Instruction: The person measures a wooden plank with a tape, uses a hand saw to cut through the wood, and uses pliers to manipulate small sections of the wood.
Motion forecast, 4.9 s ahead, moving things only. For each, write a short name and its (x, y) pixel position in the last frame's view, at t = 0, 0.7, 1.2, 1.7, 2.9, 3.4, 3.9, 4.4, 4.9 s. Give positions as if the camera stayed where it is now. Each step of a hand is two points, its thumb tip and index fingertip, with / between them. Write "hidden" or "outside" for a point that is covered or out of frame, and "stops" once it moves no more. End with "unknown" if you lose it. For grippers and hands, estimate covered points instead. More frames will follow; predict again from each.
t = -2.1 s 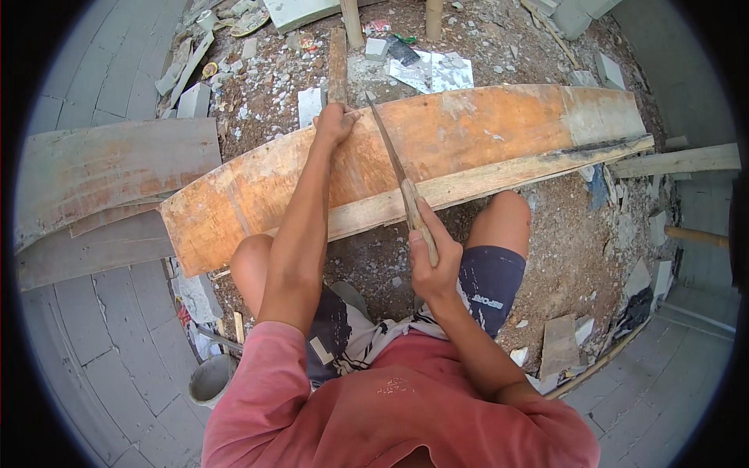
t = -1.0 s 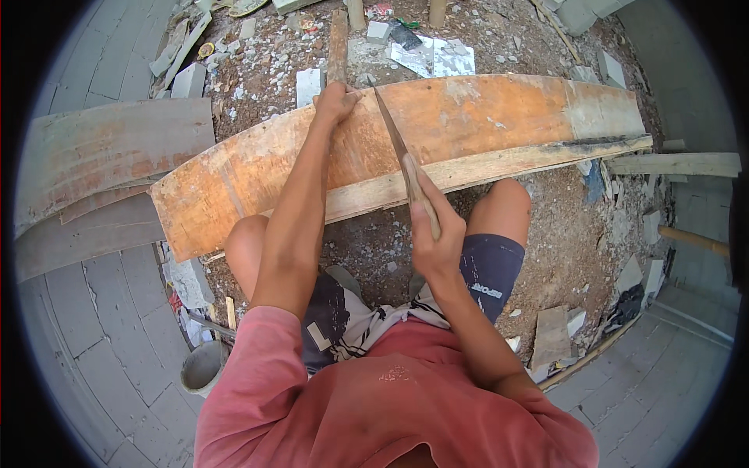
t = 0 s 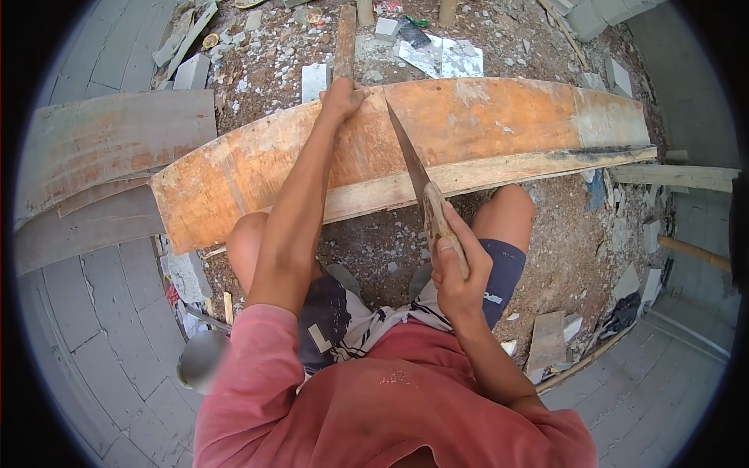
hand saw with wooden handle: (425, 187) (418, 203) (413, 126) (419, 155) (427, 122) (418, 58) (404, 79) (397, 86) (398, 83)
long plywood formwork with timber batten: (442, 138) (443, 141) (467, 143) (462, 136) (448, 96) (457, 78) (452, 69) stops
left hand: (367, 90)/(364, 92) (364, 91)/(354, 94) (384, 84)/(375, 85) (380, 85)/(375, 87) (381, 55)/(375, 48) (371, 32)/(365, 26) (380, 29)/(372, 24) (394, 41)/(376, 31) (392, 34)/(383, 25)
right hand: (439, 226)/(437, 201) (430, 227)/(430, 198) (417, 135)/(421, 123) (436, 173)/(436, 155) (427, 155)/(437, 125) (413, 85)/(423, 69) (405, 117)/(415, 96) (397, 135)/(409, 109) (393, 132)/(407, 111)

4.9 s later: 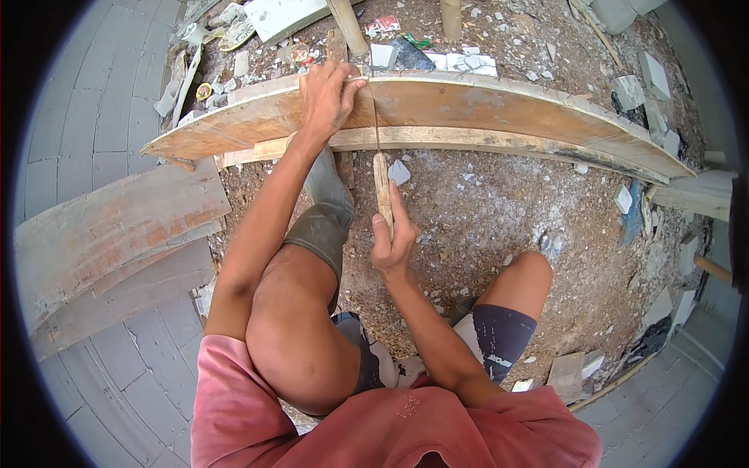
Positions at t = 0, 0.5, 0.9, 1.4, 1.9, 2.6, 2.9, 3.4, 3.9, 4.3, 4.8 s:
hand saw with wooden handle: (378, 150) (377, 153) (367, 136) (374, 135) (367, 188) (361, 159) (368, 180) (371, 112) (358, 157) (361, 165) (369, 141)
long plywood formwork with timber batten: (442, 113) (438, 110) (443, 106) (446, 106) (430, 106) (423, 105) (417, 107) (424, 106) (411, 98) (420, 100) (419, 92)
left hand: (365, 82)/(352, 71) (383, 80)/(374, 69) (384, 88)/(376, 84) (390, 58)/(376, 53) (380, 62)/(371, 56) (375, 55)/(365, 51) (372, 49)/(360, 46) (384, 43)/(369, 41) (361, 43)/(347, 43) (377, 37)/(361, 36) (379, 35)/(361, 33)
right hand: (378, 216)/(394, 182) (377, 217)/(393, 179) (349, 204)/(374, 170) (365, 187)/(383, 159) (362, 240)/(380, 212) (356, 215)/(375, 189) (362, 236)/(380, 210) (365, 180)/(380, 156) (356, 216)/(373, 188) (358, 222)/(376, 195) (365, 185)/(378, 161)

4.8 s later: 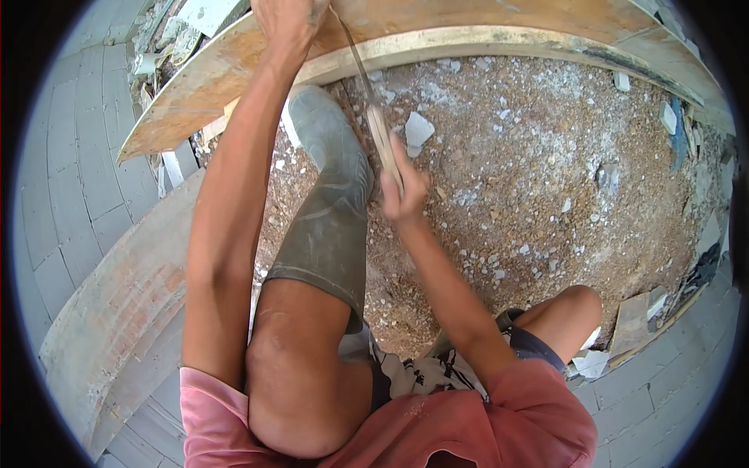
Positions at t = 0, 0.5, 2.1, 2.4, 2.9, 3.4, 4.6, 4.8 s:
hand saw with wooden handle: (370, 99) (354, 64) (361, 50) (356, 43) (352, 70) (348, 84) (490, 174) (490, 174)
long plywood formwork with timber batten: (415, 21) (418, 21) (428, 19) (425, 20) (423, 13) (426, 9) outside outside
left hand: outside outside outside outside outside outside (311, 6)/outside (286, 11)/outside
right hand: (381, 157)/(389, 122) (368, 127)/(379, 89) (379, 147)/(391, 114) (372, 113)/(382, 82) (360, 111)/(372, 86) (351, 111)/(357, 88) (396, 43)/(376, 1) outside

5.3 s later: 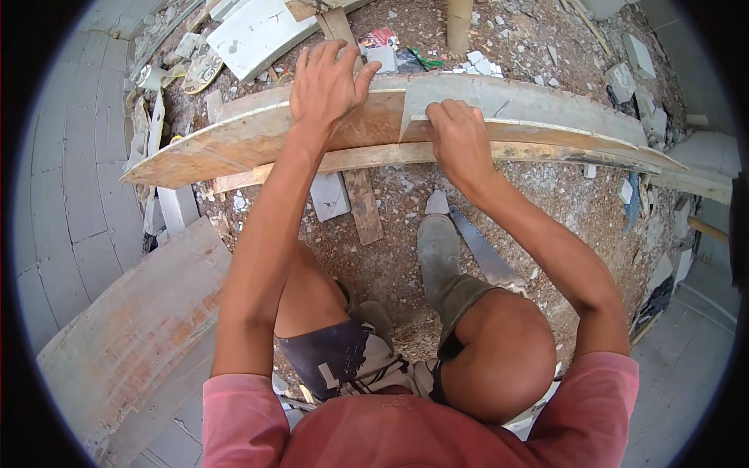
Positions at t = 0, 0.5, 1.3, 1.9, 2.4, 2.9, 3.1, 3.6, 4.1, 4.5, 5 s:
long plywood formwork with timber batten: (503, 126) (494, 116) (492, 119) (507, 145) (513, 178) (513, 187) (512, 186) (481, 164) (499, 169) (503, 172) (472, 155)
short orange and grey plywood section: (263, 140) (260, 131) (273, 120) (271, 130) (284, 168) (274, 205) (279, 174) (288, 163) (272, 176) (266, 189) (286, 171)
left hand: (373, 60)/(355, 47) (373, 39)/(348, 61) (369, 31)/(350, 42) (377, 49)/(348, 50) (316, 135)/(294, 122) (329, 172)/(290, 171) (321, 111)/(288, 111) (324, 81)/(307, 58) (326, 135)/(295, 124) (326, 151)/(289, 148) (329, 94)/(302, 107)
right hand: (435, 125)/(434, 123) (438, 125)/(434, 123) (443, 160)/(434, 149) (456, 191)/(444, 177) (468, 196)/(460, 189) (473, 208)/(467, 202) (471, 216)/(462, 209) (489, 222)/(474, 207) (484, 219)/(469, 205) (486, 217)/(471, 203) (491, 220)/(474, 207)

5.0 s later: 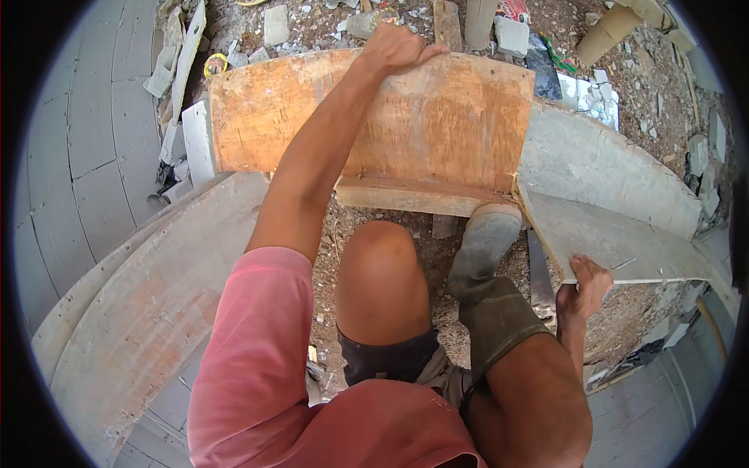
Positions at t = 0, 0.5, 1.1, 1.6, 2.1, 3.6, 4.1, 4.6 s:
long plywood formwork with timber batten: (597, 211) (593, 195) (595, 183) (613, 171) stops
short orange and grey plywood section: (369, 126) (357, 204) (353, 202) (513, 194) hidden hidden hidden (346, 171)
left hand: (450, 54)/(407, 55) (422, 246)/(405, 223) (424, 271)/(432, 226) (401, 190)/(396, 167) (406, 171)/(403, 153) unknown
right hand: (578, 270)/(575, 257) (576, 270)/(575, 258) (589, 290)/(593, 274) unknown

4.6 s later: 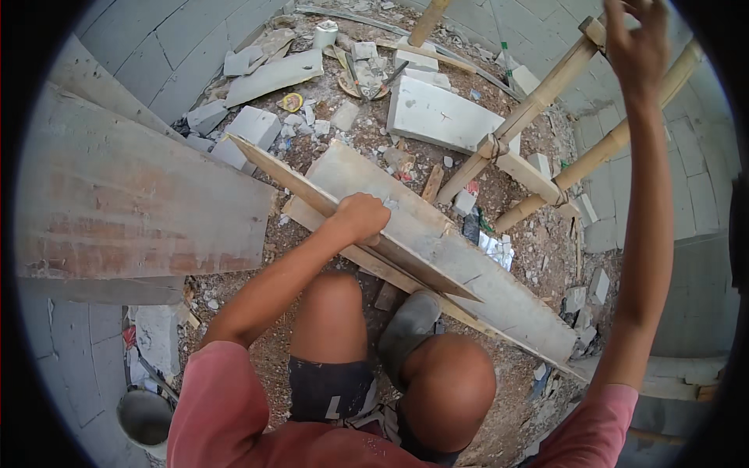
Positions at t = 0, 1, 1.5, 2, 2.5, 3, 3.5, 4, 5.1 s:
short orange and grey plywood section: (351, 228) (282, 218) (368, 224) (368, 224) (368, 224) (348, 230) (342, 240) (351, 246) (351, 246)
pliers with black and orange handles: hidden hidden hidden (392, 131) (436, 174) (404, 219) (399, 234) (384, 212) (372, 221)
left hand: (360, 224)/(365, 221) (373, 267)/(376, 269) (373, 199)/(383, 186) (426, 54)/(408, 53) (365, 204)/(377, 177) (315, 219)/(323, 216) (316, 226)/(322, 223) (391, 219)/(389, 215) (385, 221)/(376, 225)
right hand: outside (351, 89)/(348, 78) (348, 86)/(347, 79) (424, 84)/(424, 98) (450, 197)/(450, 193) (428, 235)/(430, 242) (429, 236)/(432, 244) (407, 196)/(412, 192) (396, 192)/(397, 194)

